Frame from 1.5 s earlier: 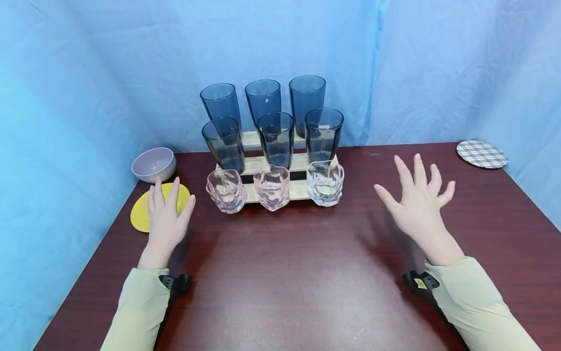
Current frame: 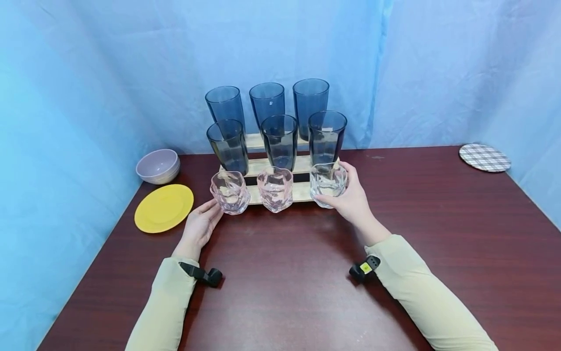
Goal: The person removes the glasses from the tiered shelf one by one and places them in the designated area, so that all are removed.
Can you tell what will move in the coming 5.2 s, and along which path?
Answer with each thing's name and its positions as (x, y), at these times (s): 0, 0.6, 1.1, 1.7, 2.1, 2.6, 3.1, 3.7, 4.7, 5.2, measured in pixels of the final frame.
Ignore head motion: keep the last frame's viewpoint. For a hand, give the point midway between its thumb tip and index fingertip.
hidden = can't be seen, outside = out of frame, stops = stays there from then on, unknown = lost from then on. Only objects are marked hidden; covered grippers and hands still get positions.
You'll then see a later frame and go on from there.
short clear faceted glass: (329, 185) (329, 185) (346, 185) (384, 181) (406, 174) (418, 169) (419, 166) (424, 161) (428, 157) (428, 155)
right hand: (331, 178) (331, 179) (349, 176) (389, 170) (409, 163) (421, 160) (426, 160) (433, 156) (440, 151) (431, 157)

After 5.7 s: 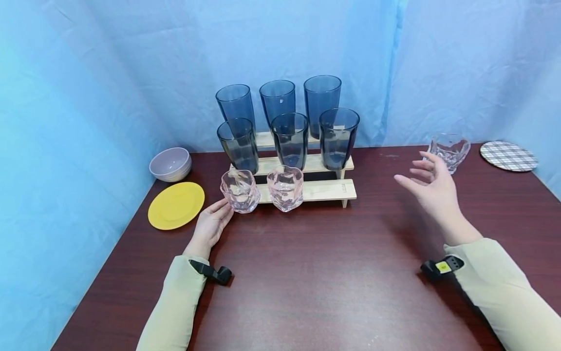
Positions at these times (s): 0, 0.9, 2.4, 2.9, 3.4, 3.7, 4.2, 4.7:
short pink faceted glass: (285, 188) (285, 188) (285, 188) (284, 187) (285, 192) (288, 193) (316, 195) (358, 193)
right hand: (412, 164) (318, 186) (290, 183) (289, 182) (290, 186) (294, 187) (323, 190) (364, 187)

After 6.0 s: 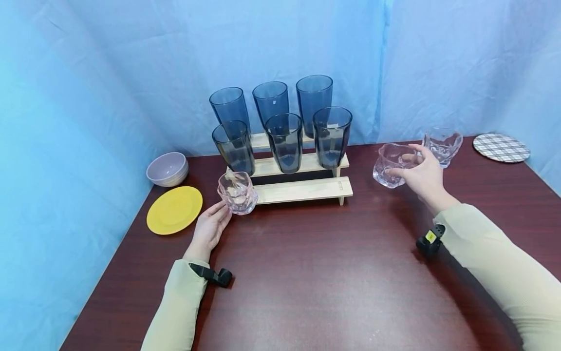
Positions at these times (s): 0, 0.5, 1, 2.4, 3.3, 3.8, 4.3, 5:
short pink faceted glass: (394, 166) (399, 164) (404, 162) (404, 155) stops
right hand: (401, 156) (405, 154) (410, 155) (417, 150) (415, 148) (414, 150) (391, 157) (324, 177)

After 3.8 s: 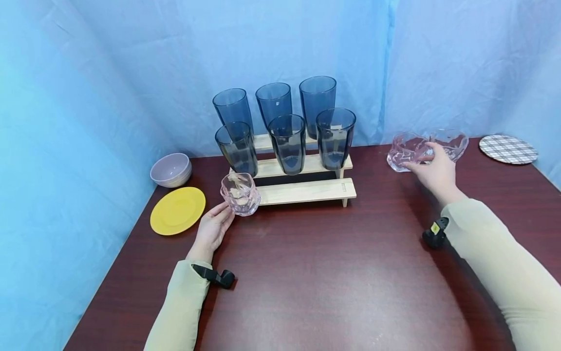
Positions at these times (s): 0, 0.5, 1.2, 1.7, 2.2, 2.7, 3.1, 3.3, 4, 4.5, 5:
short pink faceted glass: (240, 194) (240, 194) (240, 194) (240, 194) (240, 194) (239, 193) (238, 192) (238, 193) (244, 194) (265, 201) (312, 195)
right hand: (418, 151) (395, 158) (327, 178) (274, 187) (253, 184) (250, 189) (244, 191) (244, 190) (249, 192) (270, 200) (314, 194)

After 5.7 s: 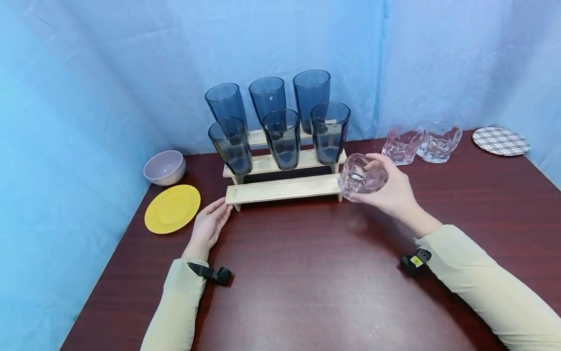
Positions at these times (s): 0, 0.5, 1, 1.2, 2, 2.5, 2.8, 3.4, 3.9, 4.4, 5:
short pink faceted glass: (362, 177) (377, 164) (372, 162) (373, 162) (376, 162) (372, 157) (370, 155) (371, 154) stops
right hand: (362, 176) (378, 161) (374, 157) (375, 158) (381, 157) (377, 154) (376, 151) (378, 149) (380, 149) (380, 154) (364, 154)

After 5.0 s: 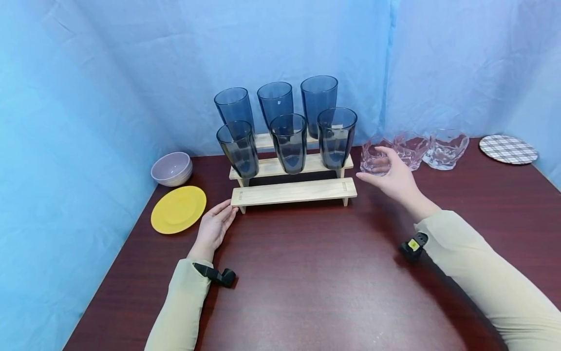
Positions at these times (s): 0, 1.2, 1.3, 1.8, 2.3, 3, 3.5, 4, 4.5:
tall smoky gray glass: (336, 137) (336, 138) (336, 138) (335, 138) (336, 138) (346, 146) (360, 161) (385, 176) (430, 179)
right hand: (370, 159) (344, 128) (342, 129) (341, 130) (342, 131) (352, 138) (369, 155) (393, 168) (439, 168)

